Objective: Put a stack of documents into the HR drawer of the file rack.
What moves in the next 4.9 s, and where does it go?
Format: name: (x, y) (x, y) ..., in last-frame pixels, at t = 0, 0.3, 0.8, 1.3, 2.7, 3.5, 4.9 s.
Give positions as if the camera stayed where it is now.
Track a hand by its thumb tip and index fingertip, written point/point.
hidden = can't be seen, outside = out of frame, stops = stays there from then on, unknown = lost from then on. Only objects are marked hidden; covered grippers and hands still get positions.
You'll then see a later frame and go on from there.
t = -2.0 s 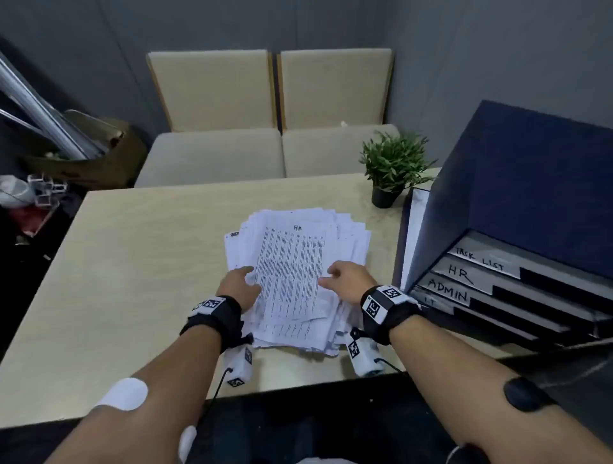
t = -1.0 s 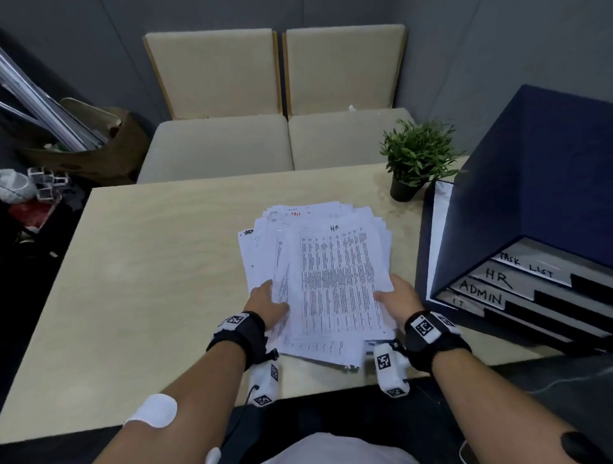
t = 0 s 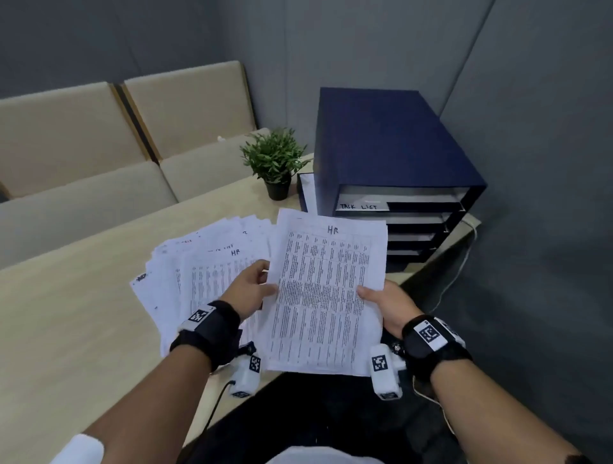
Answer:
stack of printed documents marked HR: (324, 293) (382, 292) (391, 244) (385, 224) hidden hidden hidden
left hand: (273, 289)/(280, 278) (333, 288)/(343, 270) (350, 244)/(339, 232) (333, 231)/(319, 227) (335, 242)/(302, 242) (341, 253)/(329, 246) (195, 288)/(187, 272)
right hand: (356, 292)/(350, 281) (416, 285)/(408, 276) (430, 263)/(420, 257) (419, 224)/(425, 223) (442, 220)/(436, 221) (442, 222)/(442, 227) (274, 278)/(282, 282)

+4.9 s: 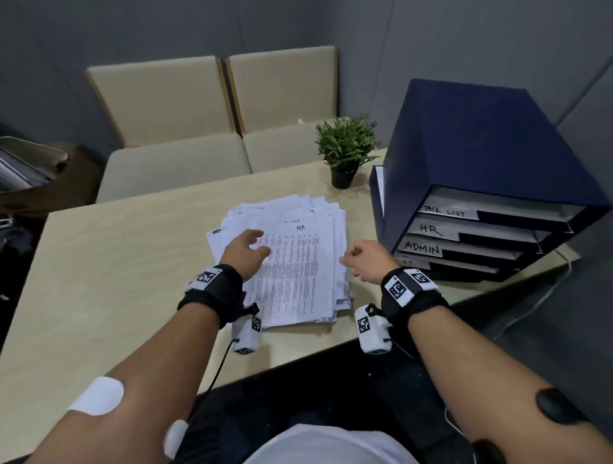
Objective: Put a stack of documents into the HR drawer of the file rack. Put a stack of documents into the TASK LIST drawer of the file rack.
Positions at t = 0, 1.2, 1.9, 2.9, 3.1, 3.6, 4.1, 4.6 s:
stack of printed documents marked HR: (290, 271) (307, 259) (436, 312) (489, 247) (488, 243) hidden hidden hidden
left hand: (267, 248)/(262, 233) (264, 245)/(245, 228) (387, 288)/(400, 269) (434, 253)/(435, 232) (441, 243)/(437, 229) (435, 246)/(429, 237) (428, 251)/(426, 241) (318, 255)/(316, 249)
right hand: (339, 258)/(346, 263) (353, 260)/(348, 245) (483, 303)/(476, 292) (536, 259)/(526, 256) (534, 257)/(528, 249) (518, 235)/(517, 235) (500, 246)/(503, 248) (374, 254)/(378, 254)

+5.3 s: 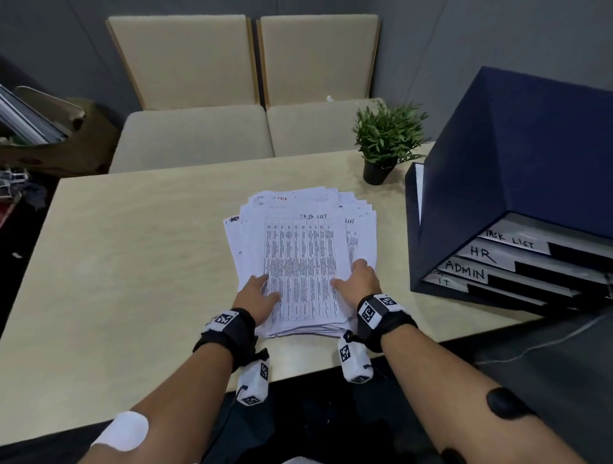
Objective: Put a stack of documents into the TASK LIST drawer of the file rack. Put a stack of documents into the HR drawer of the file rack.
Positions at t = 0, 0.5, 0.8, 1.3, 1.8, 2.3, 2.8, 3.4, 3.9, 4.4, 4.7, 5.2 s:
stack of printed documents marked TASK LIST: (301, 268) (317, 270) (324, 264) (354, 263) (448, 314) (549, 324) (571, 271) (575, 241) hidden hidden hidden hidden
left hand: (278, 290)/(266, 272) (274, 291)/(264, 272) (279, 272)/(261, 249) (306, 254)/(299, 214) (402, 278)/(391, 244) (498, 313)/(501, 270) (509, 282)/(499, 242) (510, 253)/(493, 232) (478, 263)/(472, 242) (328, 263)/(328, 253) (280, 267)/(276, 253) (286, 278)/(273, 256)
right hand: (331, 279)/(354, 268) (370, 281)/(372, 281) (372, 276)/(375, 277) (411, 283)/(405, 266) (533, 300)/(520, 287) outside outside outside outside (418, 270)/(420, 270) (351, 265)/(351, 265) (335, 275)/(356, 261)

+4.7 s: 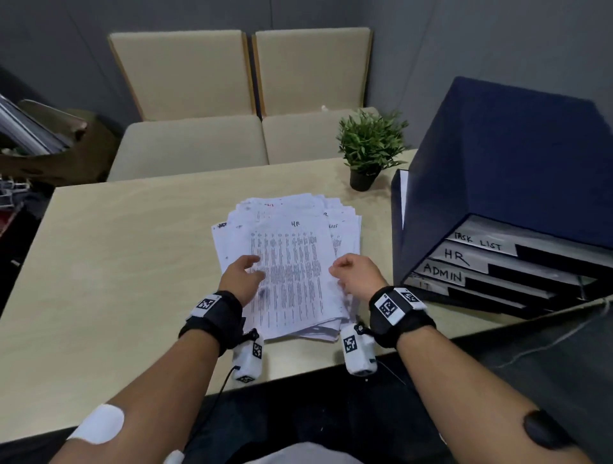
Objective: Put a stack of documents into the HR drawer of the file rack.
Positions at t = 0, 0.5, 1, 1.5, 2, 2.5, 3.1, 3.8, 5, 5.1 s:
stack of printed documents marked HR: (289, 275) (286, 275) (304, 272) (312, 273) (397, 317) (495, 341) (519, 294) (517, 275) hidden hidden
left hand: (261, 271)/(259, 257) (269, 282)/(257, 260) (265, 283)/(251, 260) (267, 248)/(263, 233) (353, 280)/(366, 273) (449, 300)/(457, 290) (454, 288)/(459, 271) (467, 266)/(456, 254) (369, 268)/(372, 260) (347, 263)/(351, 256)
right hand: (330, 268)/(331, 268) (318, 278)/(340, 265) (346, 275)/(345, 274) (359, 287)/(356, 268) (449, 303)/(437, 292) (549, 334)/(536, 324) (568, 317)/(555, 304) (565, 285)/(568, 278) (451, 273)/(463, 278) (424, 269)/(431, 273)

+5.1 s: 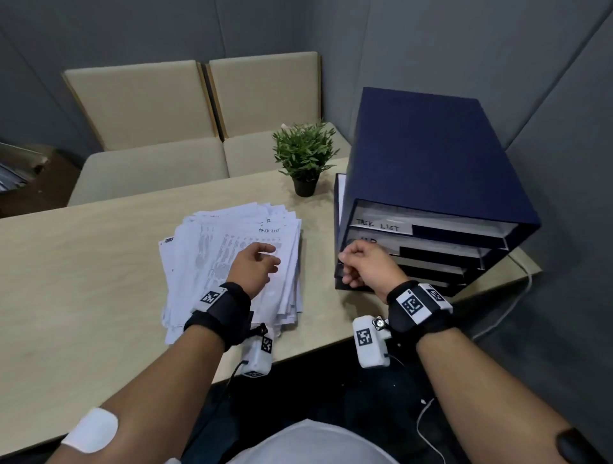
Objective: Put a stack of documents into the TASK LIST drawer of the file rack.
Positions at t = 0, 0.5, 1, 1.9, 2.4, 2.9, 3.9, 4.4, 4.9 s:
stack of printed documents marked TASK LIST: (235, 256) (251, 274) (253, 278) (277, 277) (291, 305) (378, 312) (424, 253) (423, 237) (424, 222)
left hand: (272, 258)/(275, 251) (207, 277)/(212, 264) (215, 289)/(214, 270) (233, 258)/(235, 243) (274, 285)/(275, 267) (343, 286)/(349, 274) (379, 249)/(386, 233) (384, 242)/(389, 228) (382, 223)/(376, 223)
right hand: (341, 256)/(345, 259) (277, 275)/(288, 275) (277, 286)/(290, 280) (319, 303)/(313, 293) (340, 279)/(342, 260) (439, 285)/(431, 269) (488, 260)/(483, 252) (481, 258)/(476, 249) (475, 234)/(479, 236)

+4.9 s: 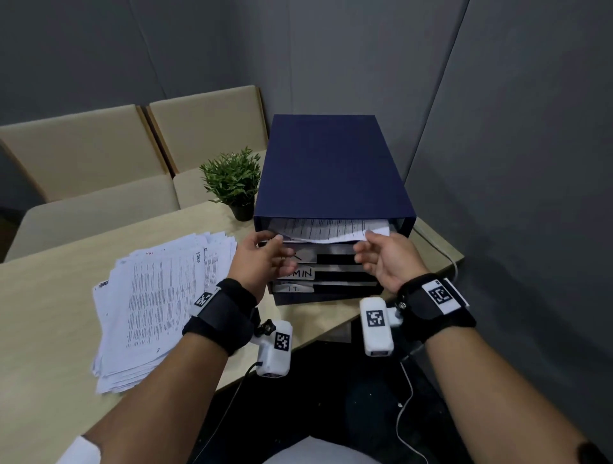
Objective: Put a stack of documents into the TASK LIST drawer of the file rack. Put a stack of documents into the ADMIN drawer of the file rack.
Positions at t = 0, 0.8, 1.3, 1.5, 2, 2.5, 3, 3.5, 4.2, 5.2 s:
stack of printed documents marked ADMIN: (158, 301) (158, 301) (158, 301) (158, 301) (157, 300) (161, 294) (176, 291) (221, 326) (332, 335) (321, 282)
left hand: (279, 236)/(276, 236) (243, 271)/(245, 262) (142, 294)/(145, 286) (127, 302)/(128, 293) (139, 317)/(137, 303) (123, 306)/(107, 291) (127, 282)/(130, 269) (168, 314)/(172, 297) (282, 330)/(282, 314) (284, 283)/(285, 275)
right hand: (366, 233)/(367, 235) (296, 254)/(303, 258) (191, 284)/(192, 286) (181, 289)/(189, 289) (187, 304)/(202, 294) (207, 300)/(201, 300) (225, 309)/(222, 299) (258, 308)/(252, 298) (369, 310)/(360, 302) (358, 295)/(354, 288)

